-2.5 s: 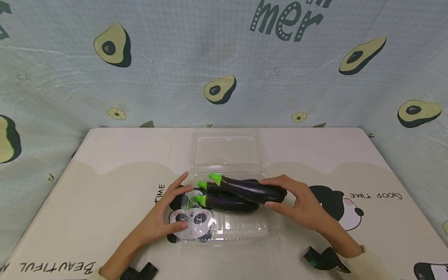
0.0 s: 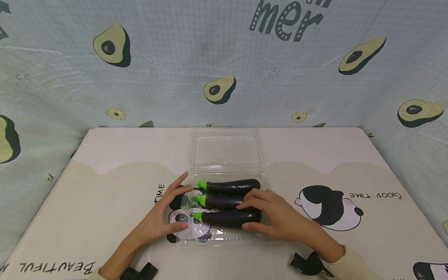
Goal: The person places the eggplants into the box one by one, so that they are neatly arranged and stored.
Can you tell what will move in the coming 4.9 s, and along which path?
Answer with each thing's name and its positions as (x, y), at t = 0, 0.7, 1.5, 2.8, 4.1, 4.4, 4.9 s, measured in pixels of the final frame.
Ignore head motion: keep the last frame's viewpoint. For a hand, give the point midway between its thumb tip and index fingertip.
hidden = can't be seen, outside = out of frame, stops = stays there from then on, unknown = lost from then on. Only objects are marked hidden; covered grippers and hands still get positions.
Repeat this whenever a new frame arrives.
right hand: (237, 218) (237, 222) (238, 222) (266, 156) (262, 153) (264, 149) (267, 146)

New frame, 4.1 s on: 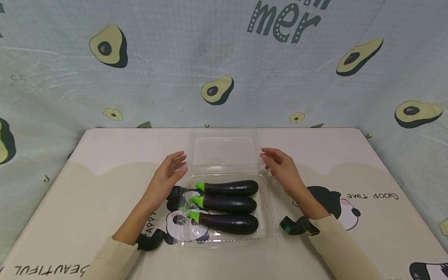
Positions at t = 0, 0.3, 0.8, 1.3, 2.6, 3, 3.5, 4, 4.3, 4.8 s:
clear plastic clamshell box: (225, 191) (223, 193) (222, 192) (222, 191) (222, 191) (221, 191) (221, 195) (220, 198) stops
left hand: (183, 161) (181, 160) (176, 159) (175, 158) (165, 161) (165, 162) (165, 173) (162, 183) (163, 187) (160, 191)
right hand: (260, 154) (262, 150) (265, 148) (268, 148) (271, 157) (271, 160) (274, 169) (275, 182) (274, 188) (274, 193)

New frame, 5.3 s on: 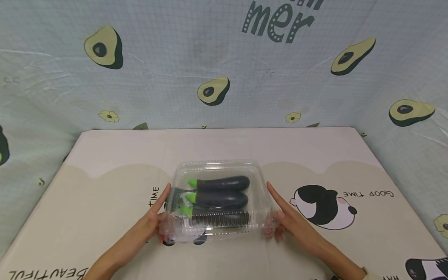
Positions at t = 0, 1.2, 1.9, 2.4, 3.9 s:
left hand: (160, 195) (167, 210) stops
right hand: (269, 198) (263, 207) stops

